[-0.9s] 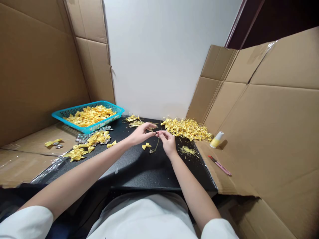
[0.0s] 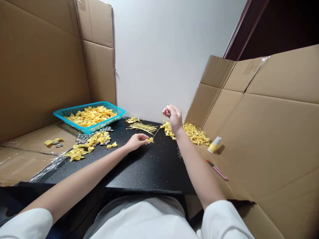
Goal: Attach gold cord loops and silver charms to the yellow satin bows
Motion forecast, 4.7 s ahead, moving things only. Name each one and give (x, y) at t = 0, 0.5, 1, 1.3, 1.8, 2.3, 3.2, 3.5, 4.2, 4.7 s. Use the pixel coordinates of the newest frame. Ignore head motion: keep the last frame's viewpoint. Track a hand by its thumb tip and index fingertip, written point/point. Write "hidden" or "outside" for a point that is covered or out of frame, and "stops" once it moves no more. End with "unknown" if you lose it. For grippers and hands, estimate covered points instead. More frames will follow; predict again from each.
gold cord: (159, 127) (156, 150) hidden hidden hidden hidden hidden (153, 151) (155, 135) (159, 129)
left hand: (151, 142)/(150, 140) (151, 143)/(149, 141) (150, 143)/(149, 141) (150, 143)/(149, 140) (150, 144)/(147, 141) (151, 144)/(147, 142) (151, 144)/(147, 144) (149, 143)/(146, 143) (149, 145)/(146, 146) (151, 147)/(149, 144)
right hand: (167, 106)/(166, 113) (157, 136)/(159, 142) (153, 143)/(154, 149) (153, 143)/(153, 149) (153, 144)/(154, 149) (153, 144)/(154, 149) (151, 144)/(150, 147) (150, 144)/(151, 148) (160, 123)/(159, 126) (172, 104)/(173, 105)

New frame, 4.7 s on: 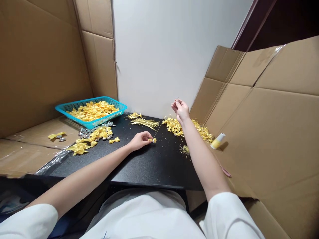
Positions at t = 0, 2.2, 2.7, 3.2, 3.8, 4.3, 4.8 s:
yellow satin bow: (153, 140) (153, 154) (154, 155) (151, 150) stops
gold cord: (161, 125) hidden hidden hidden (155, 141) (151, 143) (152, 144)
left hand: (153, 142)/(151, 140) (156, 159)/(155, 157) (157, 160)/(157, 154) (154, 154)/(153, 149) (127, 122)/(125, 119) (153, 132)/(153, 131) (152, 134)/(150, 132)

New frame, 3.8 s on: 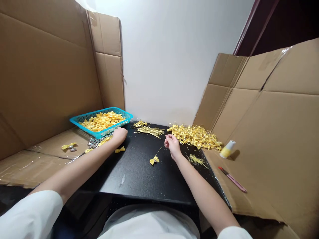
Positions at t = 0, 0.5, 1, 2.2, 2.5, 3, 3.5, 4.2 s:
gold cord: (160, 149) (156, 152) (157, 153) (157, 153) (157, 153) (159, 150) (157, 130) (159, 134)
left hand: (133, 131)/(131, 128) (158, 141)/(158, 139) (157, 143)/(155, 140) (157, 144)/(157, 145) (158, 143)/(156, 145) (163, 139)/(160, 139) (161, 104)/(158, 106) (165, 115)/(161, 118)
right hand: (165, 135)/(166, 137) (157, 142)/(158, 144) (156, 144)/(158, 147) (155, 144)/(157, 143) (155, 145)/(155, 144) (159, 143)/(157, 143) (152, 154)/(153, 155) (152, 156)/(153, 155)

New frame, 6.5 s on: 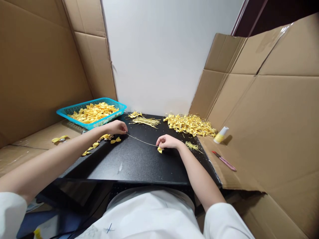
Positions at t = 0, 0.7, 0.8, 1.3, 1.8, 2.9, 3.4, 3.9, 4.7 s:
gold cord: (142, 141) (141, 143) (143, 144) (144, 145) (145, 145) (145, 146) (144, 147) (145, 147) (148, 146)
silver charm: hidden (138, 135) (142, 135) (146, 135) (147, 134) (149, 135) (148, 135) (148, 137) (138, 131)
left hand: (127, 133)/(126, 132) (140, 132)/(141, 132) (144, 134)/(144, 134) (147, 134)/(145, 133) (147, 136)/(147, 133) (148, 137)/(149, 134) (148, 137)/(148, 135) (149, 138)/(149, 137) (138, 129)/(140, 131)
right hand: (161, 149)/(157, 147) (145, 142)/(145, 137) (142, 142)/(143, 137) (144, 137)/(145, 136) (147, 135)/(148, 138) (151, 134)/(149, 136) (151, 134)/(148, 137) (150, 136)/(149, 141) (151, 137)/(152, 143)

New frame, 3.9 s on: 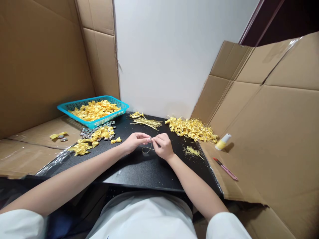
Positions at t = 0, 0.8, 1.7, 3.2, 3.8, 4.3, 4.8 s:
yellow satin bow: (160, 153) (160, 153) (160, 153) (157, 143) (167, 154) (166, 151) (166, 151)
gold cord: (146, 149) (149, 149) (148, 151) (161, 119) (171, 136) stops
silver charm: (151, 139) (140, 133) (127, 136) stops
left hand: (151, 140)/(150, 139) (141, 131)/(142, 132) (152, 145)/(150, 149) (162, 153)/(160, 146) (166, 152)/(164, 154) (165, 150)/(160, 153) (164, 148)/(162, 147)
right hand: (152, 139)/(151, 143) (153, 139)/(153, 145) (151, 139)/(152, 146) (164, 91)/(164, 94) (182, 100)/(182, 101) (183, 104)/(185, 107) (183, 109)/(184, 112)

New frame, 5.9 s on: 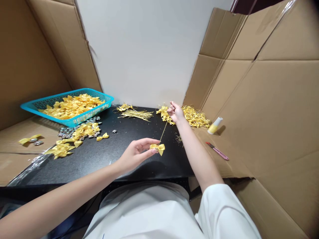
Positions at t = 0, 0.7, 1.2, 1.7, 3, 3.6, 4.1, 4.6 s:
yellow satin bow: (158, 148) (155, 150) (155, 150) (154, 150) (155, 153) (157, 154) (155, 156) (155, 156)
gold cord: (164, 130) (163, 131) (162, 132) (162, 132) (163, 134) (163, 135) (162, 137) (162, 138)
silver charm: (156, 150) (151, 149) (151, 150) (151, 150) (154, 155) (153, 154) stops
left hand: (158, 150)/(160, 143) (158, 154)/(159, 147) (155, 152)/(158, 148) (154, 152)/(157, 147) (158, 158)/(159, 152) (155, 151)/(159, 150) (155, 153)/(157, 154) (158, 159)/(158, 155)
right hand: (171, 99)/(172, 103) (170, 103)/(171, 105) (170, 104)/(171, 106) (170, 105)/(172, 107) (169, 106)/(171, 109) (168, 109)/(170, 112) (168, 111)/(170, 114) (169, 112)/(167, 114)

